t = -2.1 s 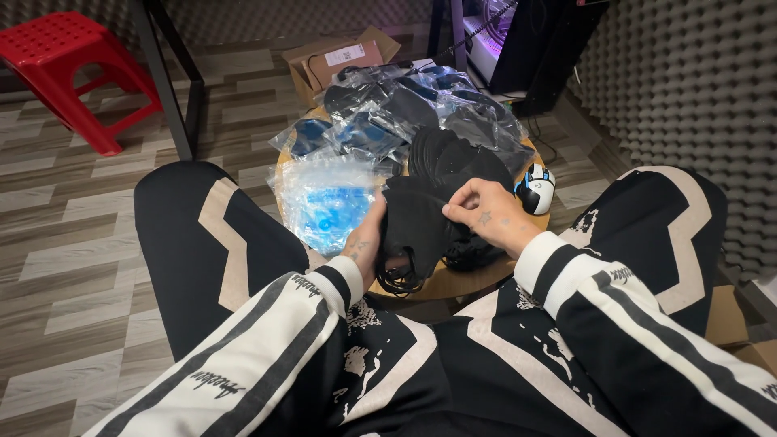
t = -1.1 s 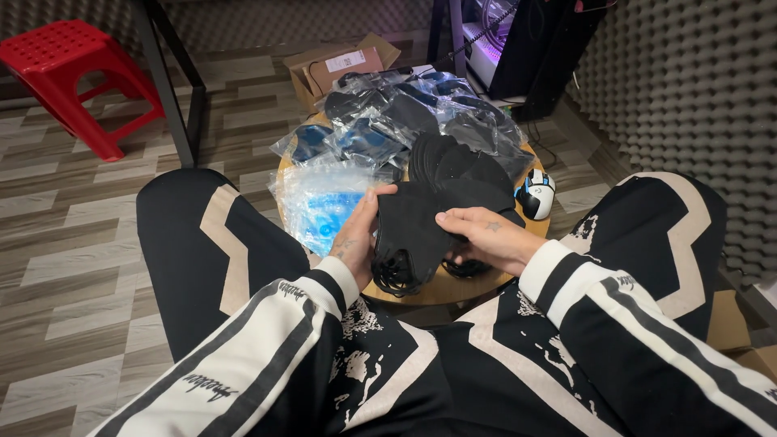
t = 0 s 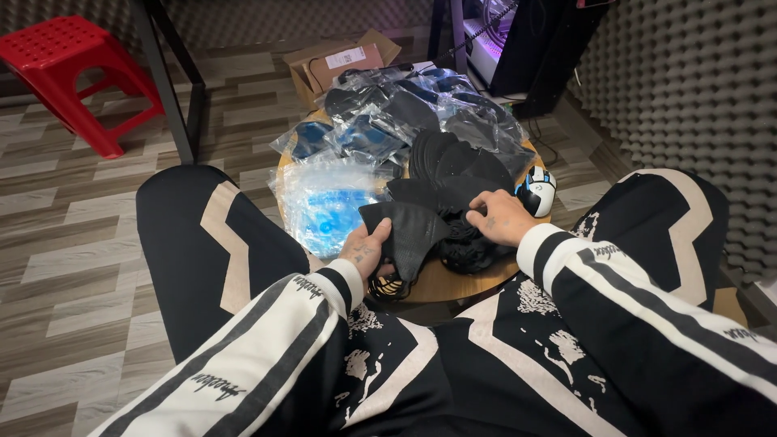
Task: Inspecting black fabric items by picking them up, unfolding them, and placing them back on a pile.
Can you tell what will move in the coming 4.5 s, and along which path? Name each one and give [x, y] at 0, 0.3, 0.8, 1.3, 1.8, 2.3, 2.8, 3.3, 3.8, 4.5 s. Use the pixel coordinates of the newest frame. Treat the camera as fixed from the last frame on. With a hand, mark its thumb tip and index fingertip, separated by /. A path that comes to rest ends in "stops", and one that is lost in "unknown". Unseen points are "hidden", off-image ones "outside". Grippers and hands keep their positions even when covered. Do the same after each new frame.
stack of black fabric masks: [406, 235] [407, 236] [406, 236] [405, 235] [396, 229] [400, 253] [407, 246] [409, 240] [410, 235] [412, 232]
black fabric mask: [471, 194] [471, 194] [475, 192] [473, 209] [483, 194] [415, 228] [418, 228] [416, 228] hidden hidden
left hand: [392, 214]/[386, 223] [393, 216]/[387, 224] [391, 216]/[384, 223] [390, 215]/[386, 223] [381, 209]/[375, 216] [394, 210]/[387, 216] [405, 212]/[408, 221] [392, 199]/[387, 220] [370, 186]/[393, 180] [372, 180]/[398, 183]
right hand: [472, 214]/[476, 206] [473, 222]/[477, 203] [477, 220]/[476, 217] [489, 209]/[492, 209] [514, 172]/[509, 168] [446, 212]/[440, 206] [449, 217]/[451, 215] [443, 213]/[447, 207] [439, 207]/[431, 220] [438, 202]/[428, 221]

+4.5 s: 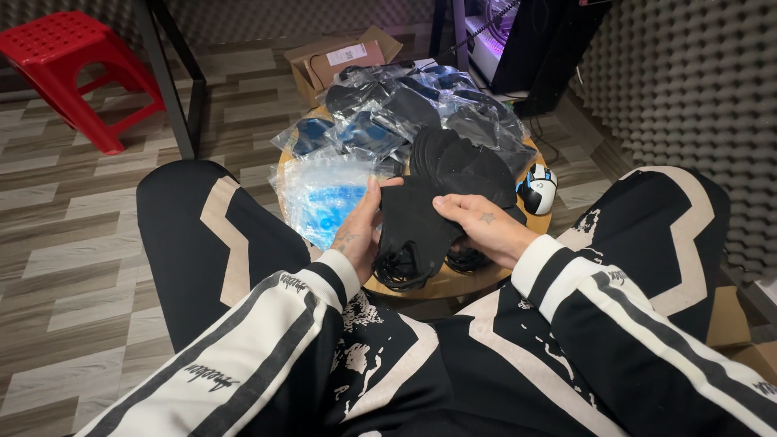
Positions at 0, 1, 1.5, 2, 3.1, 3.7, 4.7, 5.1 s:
stack of black fabric masks: [413, 228] [406, 234] [408, 235] [408, 236] [401, 243] [408, 238] [408, 228] [412, 229]
black fabric mask: hidden [476, 184] [478, 188] [474, 205] [412, 219] [417, 222] hidden hidden
left hand: [373, 176]/[399, 179] [393, 214]/[384, 222] [395, 216]/[385, 222] [394, 217]/[383, 222] [398, 205]/[391, 208] [400, 192]/[396, 210] [367, 175]/[392, 175] [395, 192]/[403, 204]
right hand: [439, 198]/[429, 218] [470, 216]/[476, 200] [476, 225]/[476, 222] [489, 207]/[491, 206] [445, 205]/[448, 200] [445, 208]/[449, 200] [439, 201]/[431, 219] [440, 202]/[434, 217]

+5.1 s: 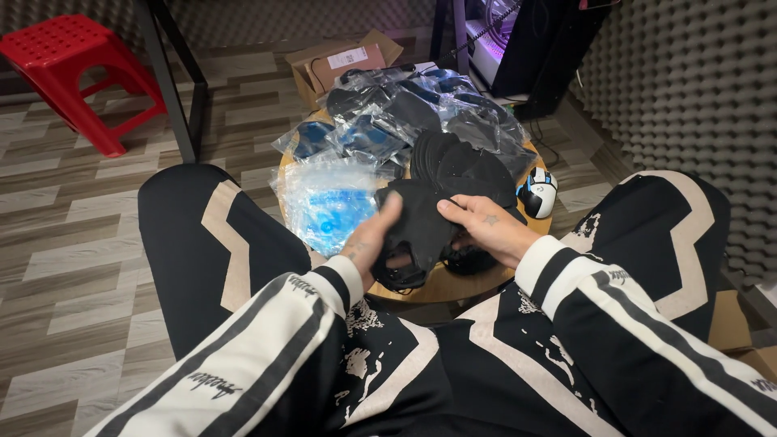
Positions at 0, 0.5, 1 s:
left hand: [396, 193]/[403, 204] [391, 212]/[381, 222] [392, 210]/[380, 219]
right hand: [440, 202]/[434, 217] [468, 218]/[472, 208] [473, 226]/[479, 216]

